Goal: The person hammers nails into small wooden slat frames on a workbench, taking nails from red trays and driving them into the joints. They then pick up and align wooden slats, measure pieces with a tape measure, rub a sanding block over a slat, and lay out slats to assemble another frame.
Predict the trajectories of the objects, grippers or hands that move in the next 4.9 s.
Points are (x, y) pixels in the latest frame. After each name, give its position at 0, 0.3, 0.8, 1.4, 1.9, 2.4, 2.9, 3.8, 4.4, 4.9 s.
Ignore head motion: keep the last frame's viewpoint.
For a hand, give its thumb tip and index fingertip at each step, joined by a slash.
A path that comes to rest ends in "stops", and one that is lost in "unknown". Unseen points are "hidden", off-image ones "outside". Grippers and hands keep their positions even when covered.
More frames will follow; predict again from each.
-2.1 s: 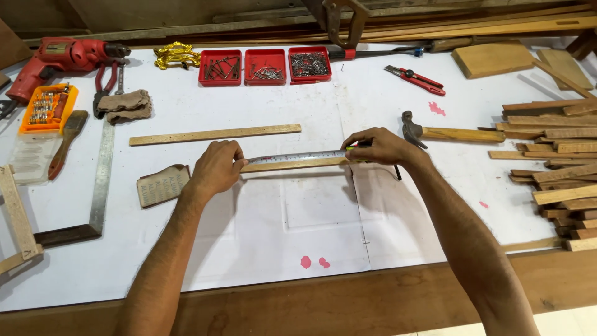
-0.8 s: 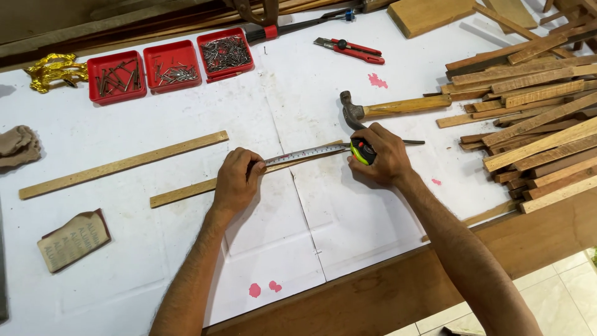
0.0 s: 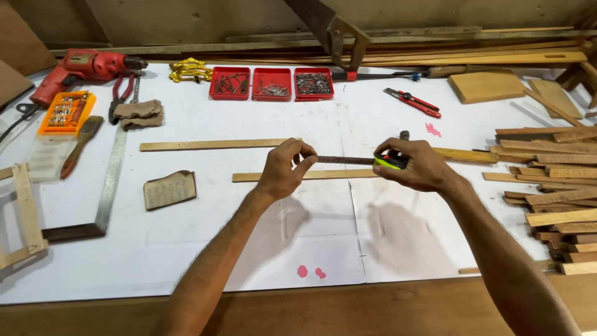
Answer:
black and green tape measure: (390, 163) (284, 163) (173, 165) (151, 166) (147, 164) (142, 168) stops
long wooden slat: (320, 175) (320, 175) (320, 175) (320, 175) (320, 175) (320, 175) (314, 174) (311, 174) (308, 176) (274, 182)
left hand: (315, 158)/(312, 157) (258, 170)/(251, 158) (153, 179)/(142, 161) (131, 177)/(121, 166) (143, 167)/(144, 152) (242, 157)/(247, 149) (277, 176)/(278, 173) (278, 183)/(277, 181) (273, 184)/(274, 182) (240, 190)/(242, 185)
right hand: (376, 170)/(380, 158) (275, 188)/(272, 153) (165, 190)/(149, 156) (140, 183)/(134, 153) (181, 159)/(177, 136) (281, 156)/(284, 141) (340, 178)/(336, 171) (338, 180)/(336, 170) (333, 182)/(335, 177) (304, 187)/(302, 180)

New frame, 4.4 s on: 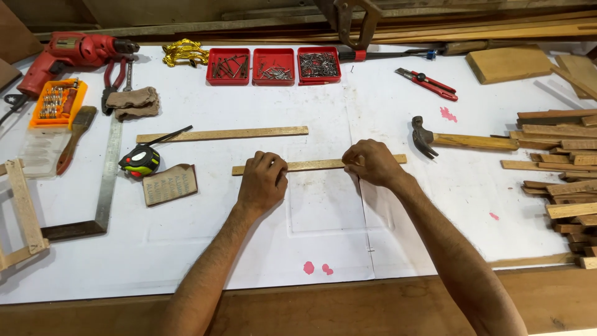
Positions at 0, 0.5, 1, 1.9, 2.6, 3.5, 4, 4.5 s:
long wooden slat: (319, 165) (282, 173) (286, 171) (286, 171) (286, 171) (338, 177) (333, 177) (334, 180)
long wooden slat: (222, 134) (222, 134) (222, 134) (316, 120) (319, 119) (319, 119) (319, 119) (313, 118)
left hand: (281, 174)/(283, 171) (246, 180)/(248, 175) (216, 150)/(214, 136) (284, 129)/(296, 122) (273, 153)/(275, 143) (307, 182)/(305, 176) (298, 184)/(296, 174) (245, 129)/(239, 111)
right hand: (345, 171)/(347, 165) (314, 176)/(312, 169) (256, 144)/(256, 136) (352, 125)/(348, 119) (315, 150)/(313, 140) (350, 181)/(347, 175) (343, 183)/(339, 173) (329, 130)/(321, 120)

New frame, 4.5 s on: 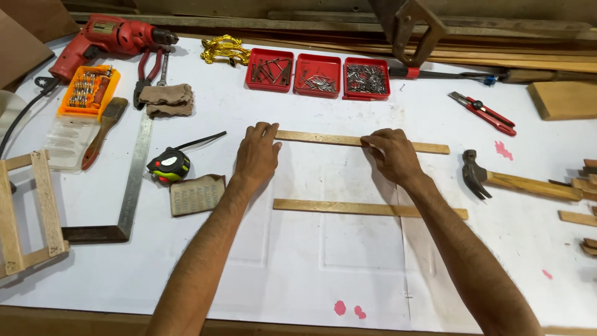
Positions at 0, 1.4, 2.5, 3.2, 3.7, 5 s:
long wooden slat: (369, 209) (365, 206) (336, 198) stops
long wooden slat: (355, 141) (336, 126) stops
left hand: (280, 145)/(274, 125) (278, 206)/(271, 186) (248, 206)/(242, 193) (337, 174)/(332, 157) (556, 199)/(568, 181) outside
right hand: (369, 154)/(362, 142) (353, 215)/(349, 201) (318, 205)/(316, 199) (413, 207)/(411, 188) outside outside

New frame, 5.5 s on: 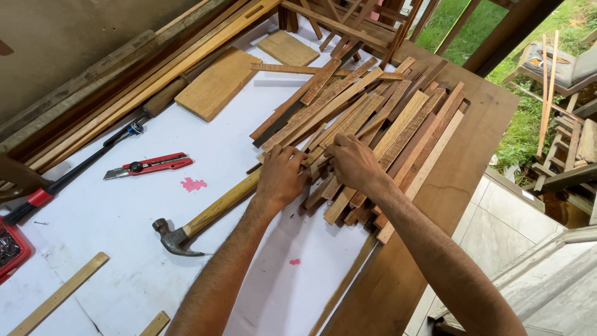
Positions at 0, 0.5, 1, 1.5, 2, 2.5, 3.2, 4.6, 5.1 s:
short wooden slat: (322, 161) (317, 176) (246, 214) (115, 316) outside outside outside outside outside
left hand: (306, 177)/(303, 158) (303, 185)/(298, 163) (242, 225)/(239, 210) outside/(129, 334) outside outside outside outside outside
right hand: (332, 161)/(330, 154) (332, 164)/(324, 155) (253, 176)/(249, 167) (125, 241)/(131, 230) outside/(36, 330) outside outside outside outside

